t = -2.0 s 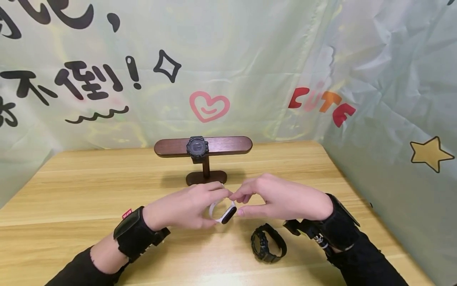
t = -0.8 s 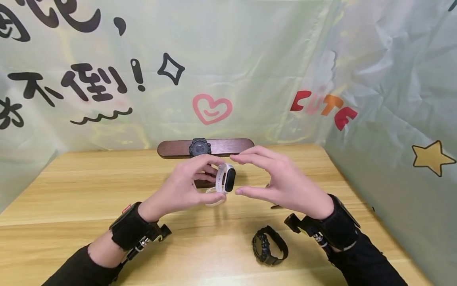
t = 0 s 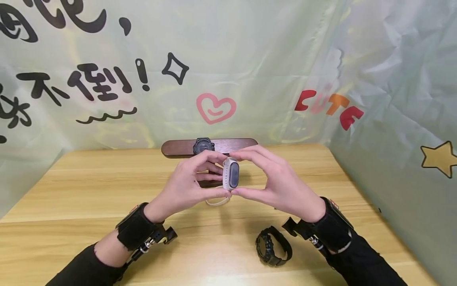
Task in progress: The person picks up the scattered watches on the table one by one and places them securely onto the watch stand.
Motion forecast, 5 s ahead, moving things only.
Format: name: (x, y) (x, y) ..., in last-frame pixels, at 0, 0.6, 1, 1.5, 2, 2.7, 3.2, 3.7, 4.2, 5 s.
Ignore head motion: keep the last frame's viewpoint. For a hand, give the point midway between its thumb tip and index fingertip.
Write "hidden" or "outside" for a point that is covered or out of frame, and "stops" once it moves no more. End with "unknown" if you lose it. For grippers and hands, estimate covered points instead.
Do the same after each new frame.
white fitness band with dark screen: (231, 174) (232, 175) (232, 176) (236, 173) (241, 169) (248, 161) (254, 157) (259, 154) stops
left hand: (232, 179) (232, 180) (233, 182) (228, 175) (216, 162) (198, 149) (190, 146) (185, 150) (183, 150) (181, 149)
right hand: (236, 175) (234, 177) (234, 177) (238, 175) (244, 170) (251, 163) (257, 159) (261, 156) stops

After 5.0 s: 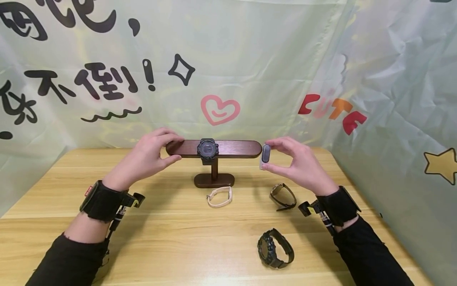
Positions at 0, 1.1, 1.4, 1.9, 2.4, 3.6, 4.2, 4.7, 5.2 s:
white fitness band with dark screen: (265, 155) (258, 151) (255, 150) (244, 149) (236, 149) (223, 149) stops
right hand: (268, 157) (261, 151) (258, 151) (247, 151) (238, 151) (225, 151) (223, 150) (223, 150) (235, 150)

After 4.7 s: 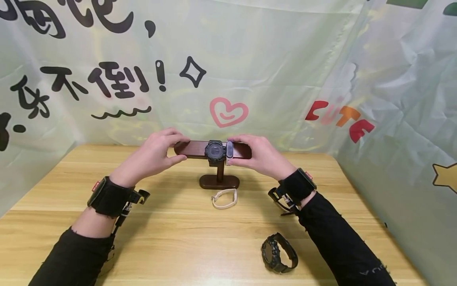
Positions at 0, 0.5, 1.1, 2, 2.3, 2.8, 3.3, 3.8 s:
large black digital sports watch: (278, 253) (278, 253) (278, 253) (278, 253) (278, 253) (277, 251) (271, 247) (266, 244)
left hand: (190, 150) (191, 150) (191, 150) (213, 165) (225, 185) (240, 209) (243, 218) (243, 220)
right hand: (231, 152) (243, 153) (265, 180) (281, 234) (279, 239) (277, 240) (275, 235) (271, 232)

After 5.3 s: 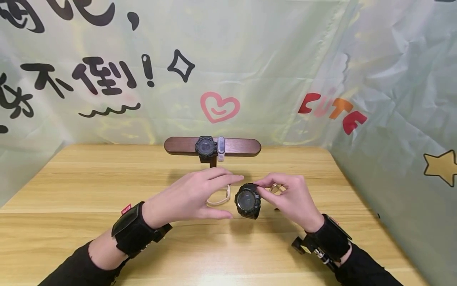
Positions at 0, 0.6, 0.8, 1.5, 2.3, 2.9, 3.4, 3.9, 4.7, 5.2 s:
large black digital sports watch: (248, 200) (242, 185) (239, 182) (230, 171) (206, 150) (179, 135) (162, 132) (154, 135) (158, 140) (165, 144)
left hand: (241, 200) (244, 188) (242, 185) (233, 173) (209, 153) (180, 136) (163, 135) (156, 139) (160, 146) (167, 150)
right hand: (260, 188) (256, 173) (253, 170) (239, 157) (239, 152) (253, 148) stops

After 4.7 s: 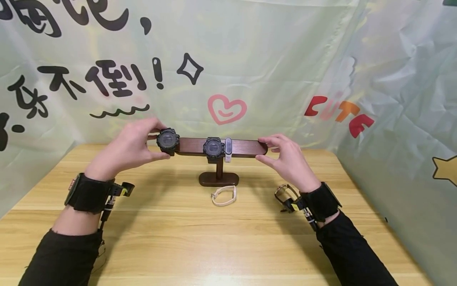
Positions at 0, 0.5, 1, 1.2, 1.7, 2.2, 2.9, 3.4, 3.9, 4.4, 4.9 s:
large black digital sports watch: (168, 141) (174, 144) (180, 146) (184, 147) (188, 147) (191, 148) stops
left hand: (169, 147) (176, 150) (182, 151) (186, 153) (191, 152) (195, 152) stops

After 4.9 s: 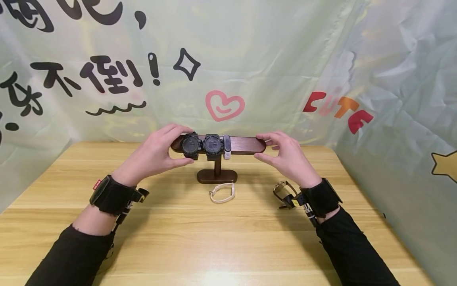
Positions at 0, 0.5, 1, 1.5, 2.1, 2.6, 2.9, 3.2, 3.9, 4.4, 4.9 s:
left hand: (196, 148) (200, 148) (208, 155) (224, 179) (232, 197) (231, 195) (232, 194) (232, 192) (230, 193) (222, 193) (225, 196)
right hand: (260, 147) (260, 147) (263, 148) (267, 155) (260, 177) (257, 194) (254, 200) (252, 205) stops

